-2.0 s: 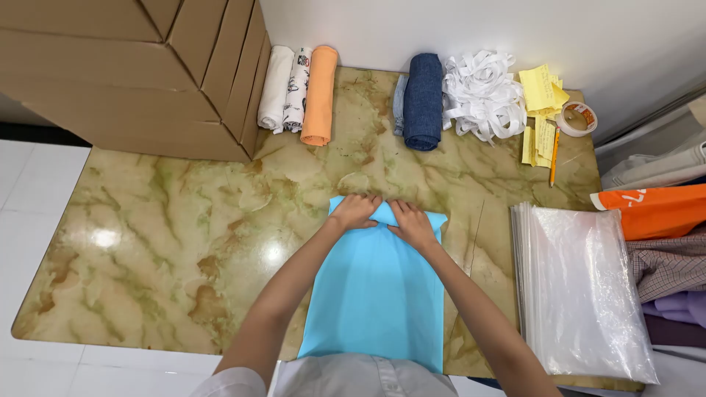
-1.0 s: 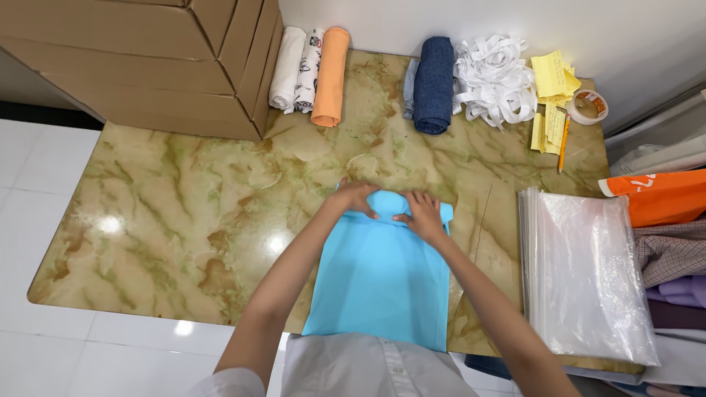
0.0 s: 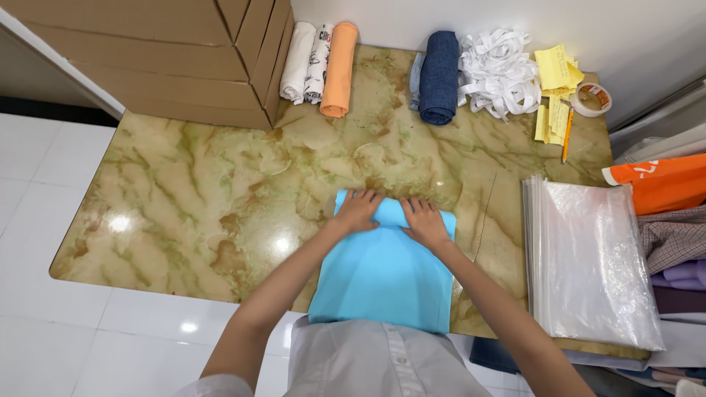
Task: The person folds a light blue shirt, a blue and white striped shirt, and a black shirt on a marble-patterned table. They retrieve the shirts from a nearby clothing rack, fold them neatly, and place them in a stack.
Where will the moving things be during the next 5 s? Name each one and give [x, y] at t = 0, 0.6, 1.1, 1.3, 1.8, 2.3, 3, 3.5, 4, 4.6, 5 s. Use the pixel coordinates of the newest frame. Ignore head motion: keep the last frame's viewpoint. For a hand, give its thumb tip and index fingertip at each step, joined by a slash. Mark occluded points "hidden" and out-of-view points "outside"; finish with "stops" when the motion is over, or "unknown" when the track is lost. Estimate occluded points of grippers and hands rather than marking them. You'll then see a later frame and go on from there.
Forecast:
light blue shirt: [385, 262] [387, 257] [388, 253] [388, 255] [388, 245] [390, 243] [394, 238] [396, 236] [393, 237] [394, 225] [390, 222]
left hand: [378, 225]/[383, 197] [368, 217]/[379, 189] [357, 204]/[367, 185] [367, 220]/[372, 190] [364, 221]/[372, 189] [362, 226]/[370, 196] [358, 233]/[367, 201] [355, 231]/[367, 202] [356, 230]/[368, 204] [367, 220]/[375, 192] [370, 227]/[379, 196]
right hand: [404, 227]/[402, 198] [420, 227]/[417, 194] [418, 225]/[413, 192] [423, 225]/[415, 193] [420, 223]/[417, 196] [425, 226]/[418, 197] [429, 230]/[424, 200] [456, 234]/[467, 192] [411, 224]/[410, 199] [402, 231]/[397, 195] [397, 232]/[397, 200]

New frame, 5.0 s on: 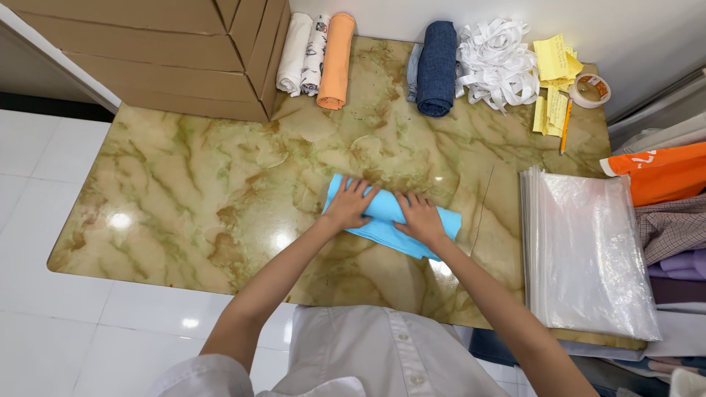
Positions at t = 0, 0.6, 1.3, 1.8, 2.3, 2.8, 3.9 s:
light blue shirt: [389, 214] [380, 209] [379, 201] [378, 185] [385, 157] [369, 89] [369, 43]
left hand: [369, 219]/[378, 188] [359, 207]/[379, 186] [360, 200]/[384, 179] [392, 198]/[378, 198] [403, 173]/[381, 181] [375, 116]/[355, 122] [379, 111]/[382, 89]
right hand: [396, 224]/[396, 193] [389, 223]/[396, 195] [388, 232]/[398, 200] [381, 208]/[402, 199] [379, 182]/[400, 178] [401, 149]/[410, 135] [396, 157]/[401, 132]

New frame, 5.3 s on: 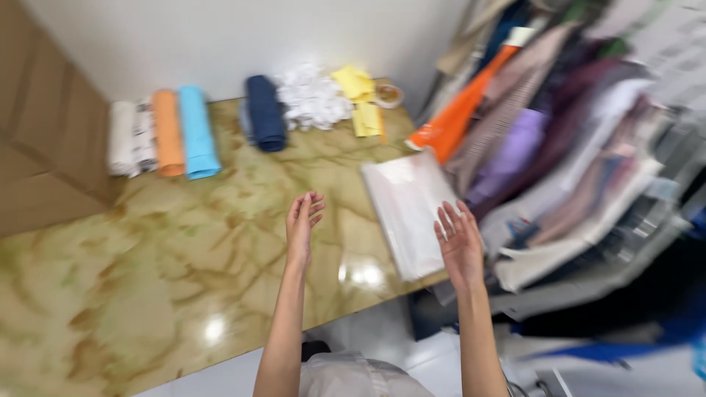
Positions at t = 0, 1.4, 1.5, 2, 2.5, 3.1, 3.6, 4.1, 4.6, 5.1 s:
blue and white striped shirt: hidden outside outside [698, 371] [667, 367] [579, 384] outside outside outside outside
left hand: [307, 197]/[315, 194] outside/[698, 362] [702, 366]/[691, 371] outside outside [621, 366]/[607, 358] [655, 378]/[630, 350] outside/[638, 374] [583, 396]/[573, 379] [491, 347]/[483, 328]
right hand: [463, 217]/[459, 203] [692, 355]/outside [697, 350]/[695, 346] [705, 390]/outside [646, 384]/[651, 380] [587, 393]/[593, 386] outside outside/[634, 385] outside outside

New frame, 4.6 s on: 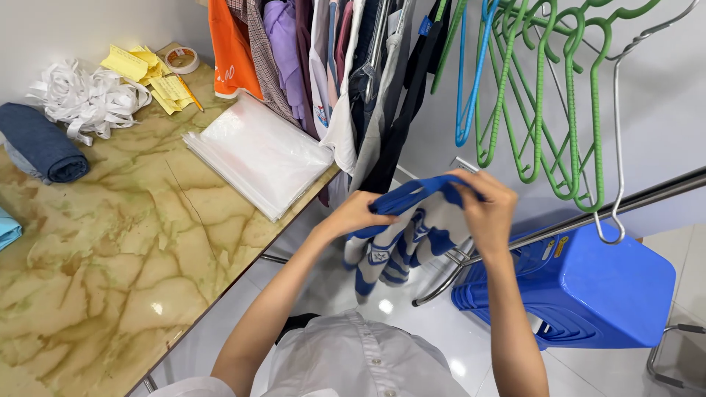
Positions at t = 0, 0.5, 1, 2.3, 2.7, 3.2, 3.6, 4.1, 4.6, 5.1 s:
blue and white striped shirt: [406, 229] [391, 241] [378, 233] [376, 238] [396, 240] [376, 230] [355, 212] [365, 212] [355, 222] [340, 208]
left hand: [396, 222]/[391, 215] [323, 230]/[312, 220] [297, 186]/[285, 190] [374, 190]/[382, 183] [379, 222]/[379, 197] [379, 198]/[378, 176] [388, 182]/[386, 162] [370, 175]/[368, 157] [362, 201]/[361, 178] [362, 171]/[357, 168]
right hand: [452, 181]/[446, 174] [481, 188]/[478, 186] [462, 220]/[456, 219] [391, 195]/[387, 185] [421, 213]/[403, 201] [438, 215]/[435, 185] [411, 210]/[409, 200] [398, 202]/[410, 180] [409, 193]/[410, 194] [365, 229]/[367, 193]

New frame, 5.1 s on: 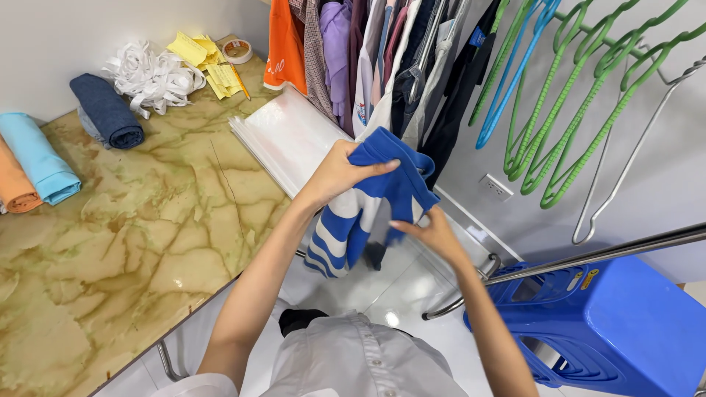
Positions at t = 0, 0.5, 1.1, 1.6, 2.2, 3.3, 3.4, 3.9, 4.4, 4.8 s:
blue and white striped shirt: [370, 201] [361, 205] [276, 220] [169, 254] [164, 224] [164, 231] [160, 232] [143, 237] [149, 251] [168, 248]
left hand: [397, 166]/[392, 164] [343, 149]/[336, 154] [219, 198]/[217, 203] [80, 247]/[84, 255] [61, 200]/[67, 216] [106, 265]/[112, 274] [106, 265]/[123, 272] [124, 292]/[131, 289] [136, 316]/[140, 320] [143, 317]/[147, 321]
right hand: [390, 225]/[396, 191] [422, 196]/[430, 194] [342, 184]/[337, 181] [201, 180]/[203, 182] [147, 153]/[152, 150] [173, 202]/[168, 191] [173, 203]/[167, 191] [174, 261]/[163, 245] [188, 248]/[176, 241] [248, 248]/[259, 246]

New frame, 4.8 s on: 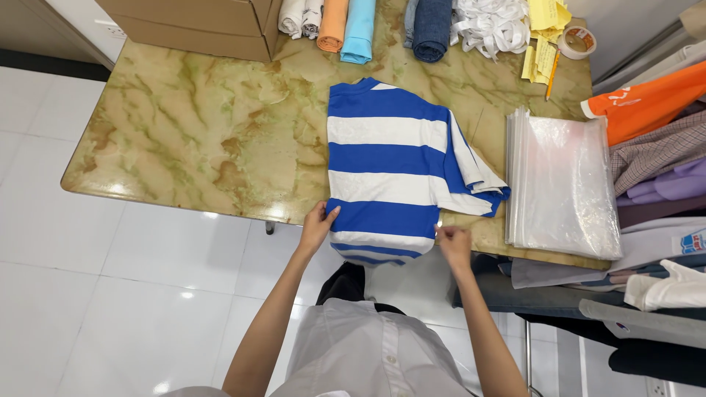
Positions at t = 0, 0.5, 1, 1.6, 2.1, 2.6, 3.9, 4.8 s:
blue and white striped shirt: [388, 171] [389, 170] [385, 171] [383, 164] [385, 160] [386, 159] [385, 160] [376, 163]
left hand: [339, 207]/[336, 210] [333, 193]/[330, 198] [333, 192]/[322, 196] [371, 184]/[364, 161] [371, 183]/[365, 162] [371, 183]/[365, 164] [367, 177]/[362, 162] [374, 168]/[365, 168]
right hand: [433, 226]/[438, 230] [438, 217]/[445, 222] [424, 222]/[440, 221] [420, 198]/[420, 189] [454, 190]/[475, 175] [492, 161]/[500, 155] [478, 122]/[482, 127] [409, 155]/[414, 137]

